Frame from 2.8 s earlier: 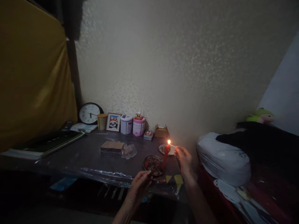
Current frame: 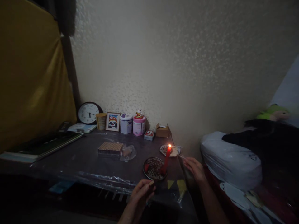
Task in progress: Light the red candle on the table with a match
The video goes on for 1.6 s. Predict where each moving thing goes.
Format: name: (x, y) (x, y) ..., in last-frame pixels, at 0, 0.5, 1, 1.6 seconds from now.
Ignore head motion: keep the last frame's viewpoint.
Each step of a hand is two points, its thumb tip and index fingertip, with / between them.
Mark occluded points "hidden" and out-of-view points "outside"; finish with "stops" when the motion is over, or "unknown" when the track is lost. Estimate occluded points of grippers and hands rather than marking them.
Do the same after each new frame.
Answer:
wooden matchstick: (182, 157) (177, 153) hidden hidden
small matchbox: (151, 184) (152, 185) (152, 186) (155, 189)
right hand: (186, 156)/(186, 159) (178, 152)/(178, 152) (178, 151)/(178, 150) (180, 172)/(178, 173)

